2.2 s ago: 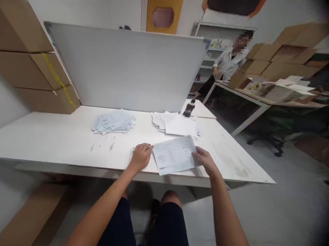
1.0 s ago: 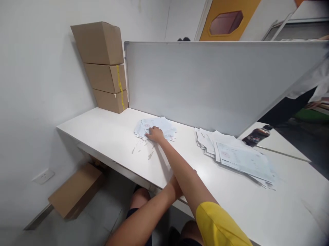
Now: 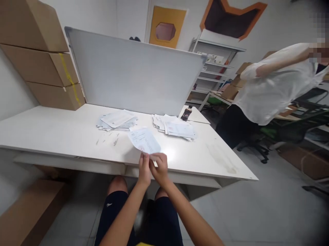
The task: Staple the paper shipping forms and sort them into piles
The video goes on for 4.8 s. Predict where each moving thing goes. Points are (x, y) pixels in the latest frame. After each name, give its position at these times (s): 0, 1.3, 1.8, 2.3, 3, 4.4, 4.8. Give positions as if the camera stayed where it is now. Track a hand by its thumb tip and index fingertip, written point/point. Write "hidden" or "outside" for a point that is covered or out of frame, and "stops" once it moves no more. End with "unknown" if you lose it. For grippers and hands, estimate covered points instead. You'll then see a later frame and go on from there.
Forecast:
shipping form set with red stamp: (144, 141) (161, 165) (172, 166) (176, 159) (166, 154) (173, 160) (171, 158)
pale blue shipping form: hidden (136, 149) (137, 158) (119, 143) (114, 147) stops
left hand: (144, 152)/(149, 148) (140, 165)/(141, 161) (131, 161)/(131, 160) (130, 148)/(120, 135) (150, 157)/(151, 153) (147, 154)/(150, 142) (148, 149)/(151, 139)
right hand: (151, 158)/(147, 158) (175, 171)/(173, 167) (180, 177)/(179, 174) (190, 168)/(191, 164) (185, 159)/(184, 157) (188, 170)/(188, 164) (187, 167)/(185, 161)

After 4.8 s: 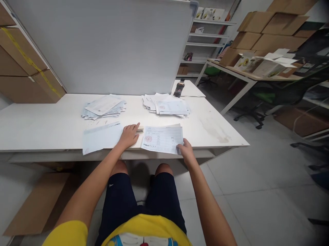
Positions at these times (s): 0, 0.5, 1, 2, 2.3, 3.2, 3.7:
shipping form set with red stamp: (162, 139) (164, 139) (160, 143) (160, 139) (175, 105) (165, 109) (165, 109)
pale blue shipping form: (102, 137) (102, 137) (102, 137) (102, 137) (102, 137) (100, 141) (93, 131)
right hand: (177, 146)/(176, 141) (179, 145)/(178, 141) (177, 147)/(174, 143) (176, 141)/(176, 136) (186, 114)/(188, 109) (112, 133)/(111, 126) (99, 122)/(99, 118)

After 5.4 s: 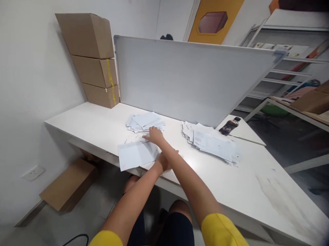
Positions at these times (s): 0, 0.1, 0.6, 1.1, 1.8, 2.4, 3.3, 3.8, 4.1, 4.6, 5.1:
pale blue shipping form: (136, 155) (136, 156) (139, 147) (202, 160) (195, 166) (204, 178) (199, 178) (197, 177) (198, 178) (213, 177) (217, 144)
cream stapler: hidden (176, 158) hidden hidden hidden (171, 151) (173, 151) (173, 151) (173, 152) (174, 154) (173, 155)
right hand: (142, 138)/(148, 133) (146, 141)/(154, 135) (155, 142)/(154, 136) (232, 163)/(233, 159) (209, 180)/(208, 173) (226, 196)/(225, 189) (220, 193)/(218, 187) (219, 192)/(218, 187) (219, 192)/(218, 187) (234, 192)/(234, 190) (231, 152)/(237, 149)

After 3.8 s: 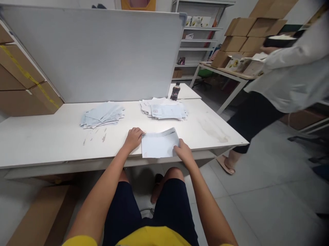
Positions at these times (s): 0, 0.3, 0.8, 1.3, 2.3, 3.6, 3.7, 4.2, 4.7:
pale blue shipping form: (160, 144) (160, 145) (168, 138) (167, 112) (167, 109) stops
pale blue shipping form set: hidden hidden (104, 113) (104, 113) (104, 113) (111, 115) (111, 114) (122, 125) (152, 133)
left hand: (141, 135)/(144, 135) (141, 137)/(145, 135) (143, 138)/(145, 132) (143, 138)/(145, 133) (139, 132)/(140, 126) (108, 124)/(109, 124) (108, 124)/(110, 124) (111, 133)/(114, 133) (135, 150)/(143, 148)
right hand: (177, 147)/(176, 144) (177, 147)/(176, 144) (184, 141)/(184, 140) (178, 114)/(181, 110) (160, 127)/(163, 122) unknown

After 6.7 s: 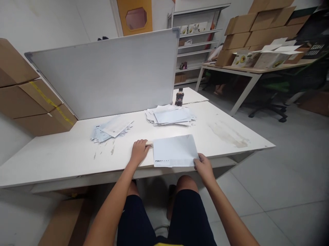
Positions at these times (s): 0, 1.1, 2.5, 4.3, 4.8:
pale blue shipping form set: (175, 151) (169, 154) (172, 118) stops
white shipping form set: (117, 126) (117, 126) (119, 127) (158, 159) (173, 190)
left hand: (149, 146)/(148, 144) (152, 149)/(153, 146) (152, 151)/(152, 149) (146, 165)/(149, 154) (160, 190)/(160, 183)
right hand: (195, 160)/(193, 157) (189, 160)/(186, 157) (121, 135)/(120, 137) (185, 158)/(186, 157) (204, 192)/(200, 191)

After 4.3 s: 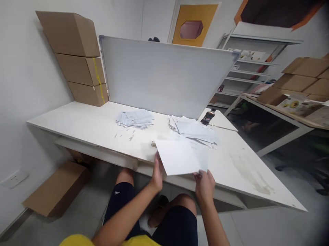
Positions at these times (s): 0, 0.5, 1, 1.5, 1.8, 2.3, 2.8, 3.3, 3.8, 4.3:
white shipping form set: (180, 156) (183, 188) (193, 155) (186, 164) (195, 161) (188, 157) (185, 158) (185, 156) (193, 146) (193, 124)
cream stapler: (155, 144) (155, 144) (155, 144) (155, 144) (163, 142) (161, 142) (163, 142) (164, 141) (163, 141) (161, 142)
left hand: (163, 158)/(166, 150) (167, 184)/(167, 180) (171, 149)/(168, 145) (166, 153)/(167, 152) (165, 142)/(166, 139) (163, 143)/(162, 141) (165, 144)/(165, 141) (168, 145)/(171, 143) (166, 144)/(171, 139) (167, 145)/(171, 140)
right hand: (199, 169)/(200, 168) (209, 207)/(203, 204) (203, 169)/(203, 166) (201, 173)/(198, 169) (214, 171)/(212, 168) (205, 164)/(203, 162) (202, 164)/(199, 163) (203, 162)/(199, 160) (210, 156)/(208, 153) (208, 132)/(211, 129)

